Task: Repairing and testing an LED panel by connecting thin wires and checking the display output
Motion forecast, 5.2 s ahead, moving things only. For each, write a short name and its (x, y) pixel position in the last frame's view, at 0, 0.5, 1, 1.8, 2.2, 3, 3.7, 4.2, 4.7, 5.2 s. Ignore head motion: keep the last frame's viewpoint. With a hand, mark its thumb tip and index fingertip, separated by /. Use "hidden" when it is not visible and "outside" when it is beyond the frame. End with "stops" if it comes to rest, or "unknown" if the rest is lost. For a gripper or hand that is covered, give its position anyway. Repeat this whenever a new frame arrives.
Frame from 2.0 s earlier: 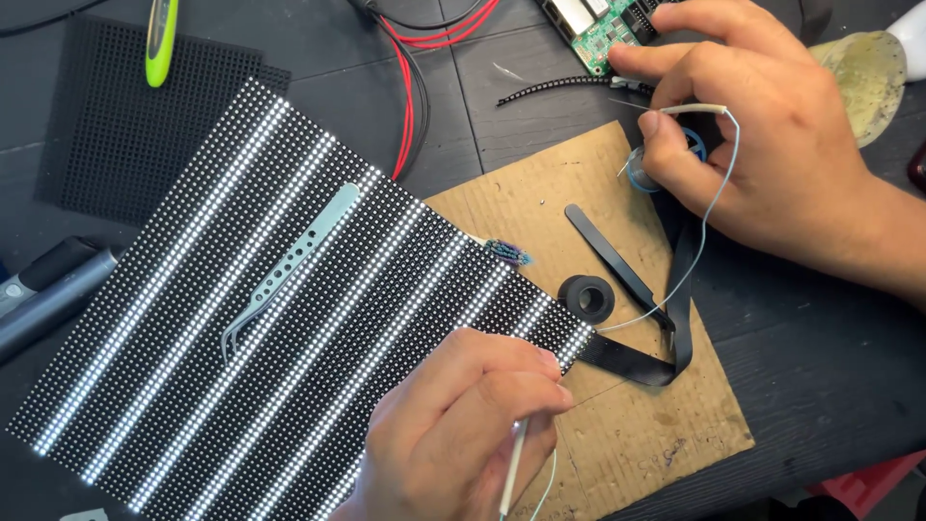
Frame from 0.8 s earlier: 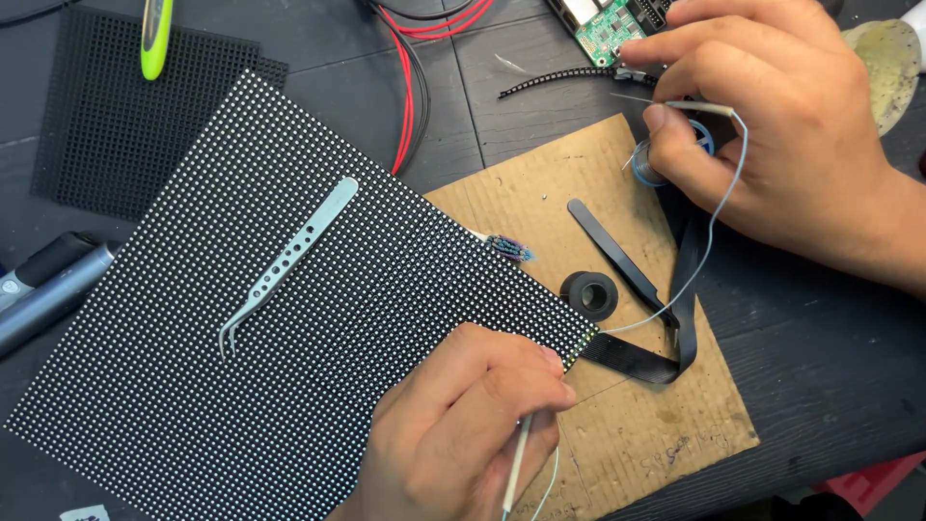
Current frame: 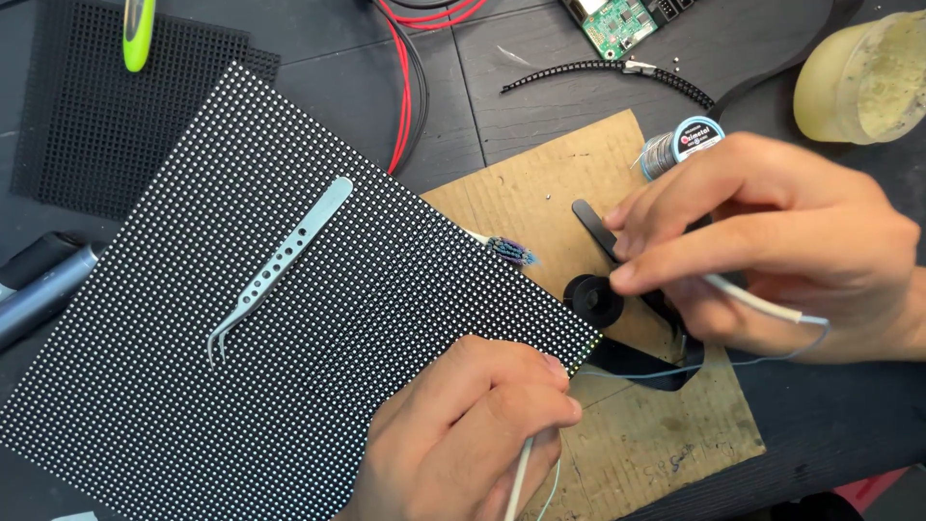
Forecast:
white-handled needle probe on thin wire: (752, 300) (734, 276) (715, 95) (705, 105) (708, 101) (714, 108) (719, 288) (786, 250) (713, 300) (697, 355)
right hand: (670, 280)/(626, 281) (679, 296)/(674, 255) (666, 87)/(679, 79) (675, 104)/(672, 88) (674, 98)/(681, 85) (666, 99)/(681, 97) (651, 302)/(604, 286) (688, 227)/(642, 239) (654, 305)/(668, 257) (640, 340)/(648, 329)

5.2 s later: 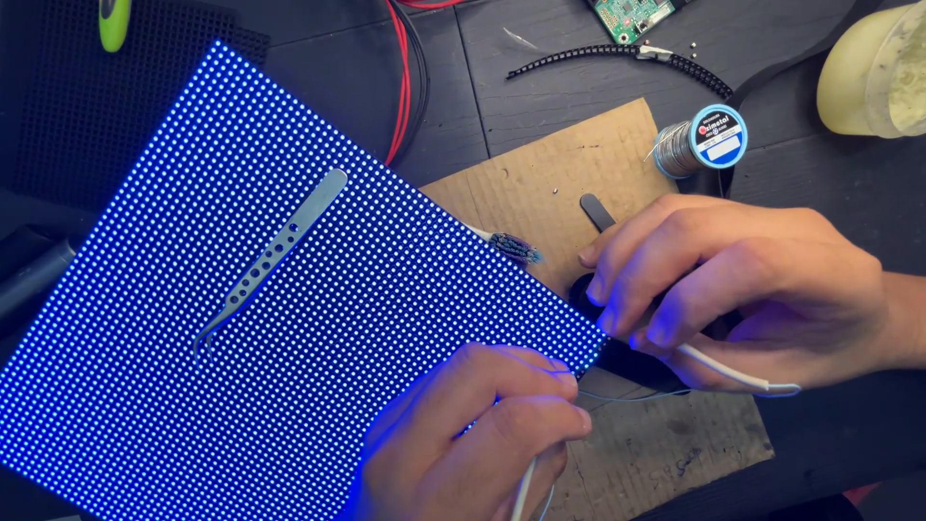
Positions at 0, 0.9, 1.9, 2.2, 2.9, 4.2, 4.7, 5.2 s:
white-handled needle probe on thin wire: (719, 368) (680, 373) (672, 367) (667, 370) (663, 371) (654, 367) stops
left hand: (577, 399)/(579, 418) (573, 389)/(584, 420) (561, 389)/(584, 420) (559, 388)/(579, 416) (569, 392)/(582, 415) (561, 396)/(582, 415) stops
right hand: (656, 349)/(665, 337) (654, 377)/(646, 351) (644, 371)/(644, 344) (635, 368)/(641, 345) (638, 373)/(633, 353) (625, 366)/(614, 348) stops

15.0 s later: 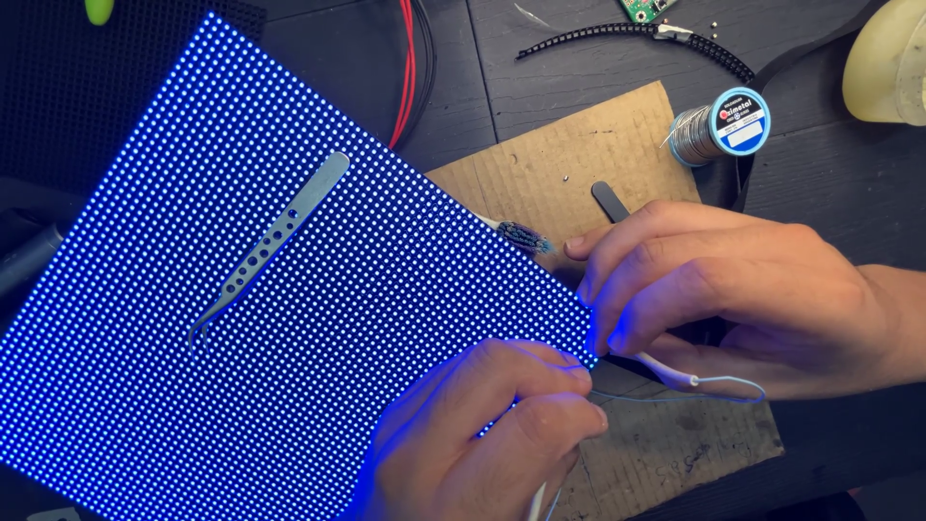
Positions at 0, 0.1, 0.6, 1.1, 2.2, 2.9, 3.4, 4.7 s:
white-handled needle probe on thin wire: (664, 370) (665, 371) (665, 371) (665, 373) (783, 379) (794, 122) hidden hidden
white-handled needle probe on thin wire: (538, 501) (539, 501) (538, 501) (537, 503) (523, 496) hidden hidden (740, 388)
left hand: (577, 390)/(596, 414) (579, 392)/(598, 416) (575, 392)/(594, 417) (578, 395)/(594, 417) (619, 462)/(615, 456) unknown
right hand: (643, 361)/(617, 348) (642, 355)/(620, 350) (644, 356)/(619, 349) (639, 355)/(617, 351) (737, 386)/(720, 333) (887, 151)/(883, 145) (844, 194)/(826, 155) (695, 139)/(654, 106)

